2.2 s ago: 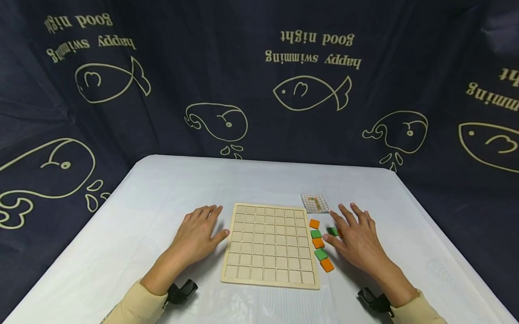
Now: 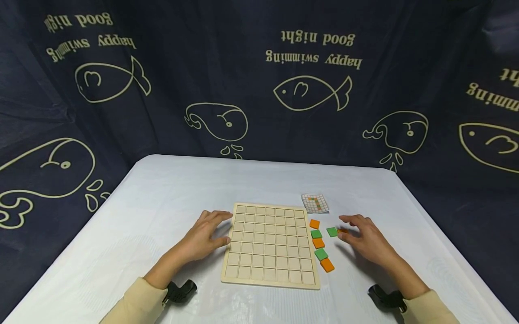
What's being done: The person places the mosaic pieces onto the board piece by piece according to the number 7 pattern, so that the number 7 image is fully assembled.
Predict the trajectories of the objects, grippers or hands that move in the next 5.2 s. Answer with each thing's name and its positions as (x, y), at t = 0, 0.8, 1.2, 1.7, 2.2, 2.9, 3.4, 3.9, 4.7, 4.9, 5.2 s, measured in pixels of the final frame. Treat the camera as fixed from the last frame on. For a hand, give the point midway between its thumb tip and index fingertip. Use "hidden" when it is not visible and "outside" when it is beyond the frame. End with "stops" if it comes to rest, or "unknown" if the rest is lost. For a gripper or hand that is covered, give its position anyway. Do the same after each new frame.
orange square mosaic tile: (341, 232) (341, 232) (341, 232) (344, 234) (343, 235) (344, 236) (343, 236) (343, 235) (330, 229) (325, 227) (317, 225)
left hand: (231, 228) (232, 230) (233, 231) (232, 232) (233, 234) (233, 238) stops
right hand: (341, 228) (343, 232) (344, 235) (345, 237) (347, 239) (348, 239) (348, 238) (347, 237) (335, 231) (329, 230) (322, 227)

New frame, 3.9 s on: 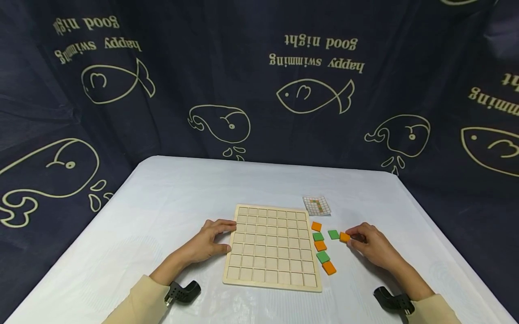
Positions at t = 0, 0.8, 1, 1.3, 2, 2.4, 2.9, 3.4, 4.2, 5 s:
orange square mosaic tile: (345, 238) (332, 231) (327, 229) (319, 227) (302, 223) (292, 223) (280, 220) (271, 217) (264, 218) (263, 219)
right hand: (349, 239) (337, 234) (331, 232) (324, 230) (304, 226) (295, 225) (282, 222) (273, 219) (266, 219) (264, 222)

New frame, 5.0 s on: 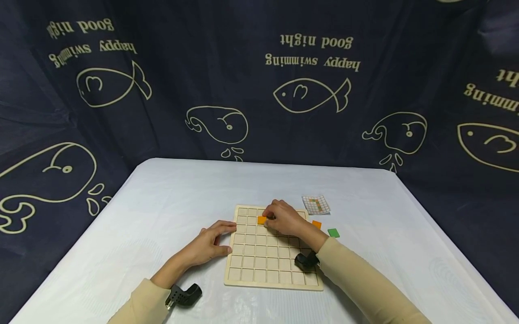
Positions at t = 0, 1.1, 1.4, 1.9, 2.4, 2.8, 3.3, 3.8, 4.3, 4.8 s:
right hand: (263, 222) (267, 217) (281, 212) (306, 219) (322, 224) (329, 227) (334, 232) (335, 234) stops

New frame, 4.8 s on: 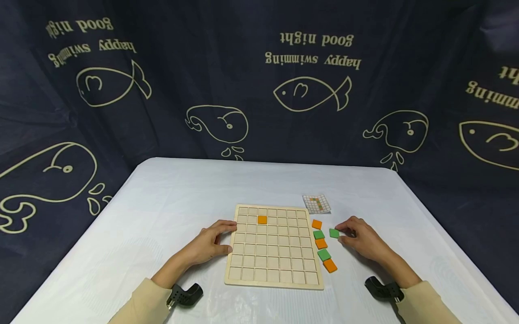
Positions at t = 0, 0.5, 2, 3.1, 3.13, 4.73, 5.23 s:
green square mosaic tile: (334, 233) (334, 232) (304, 218) (280, 216) (280, 215) (273, 220) (273, 220)
right hand: (339, 236) (339, 235) (309, 221) (284, 217) (284, 217) (275, 222) (275, 222)

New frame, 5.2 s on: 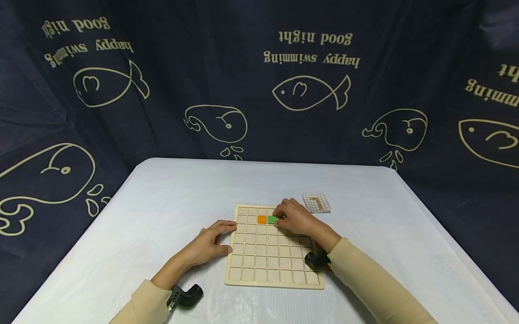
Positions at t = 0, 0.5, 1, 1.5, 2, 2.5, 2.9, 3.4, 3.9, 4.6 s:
right hand: (275, 222) (279, 219) (284, 217) (292, 218) (304, 220) (314, 222) (318, 222) (319, 223) (322, 224) (323, 225)

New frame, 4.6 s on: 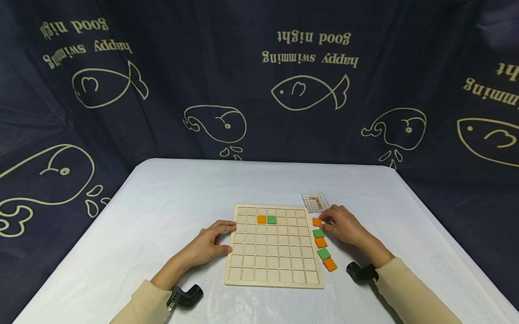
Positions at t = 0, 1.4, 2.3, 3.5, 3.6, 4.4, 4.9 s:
orange square mosaic tile: (317, 221) (304, 219) (291, 219) (284, 220) stops
right hand: (323, 225) (310, 222) (296, 221) (288, 223) stops

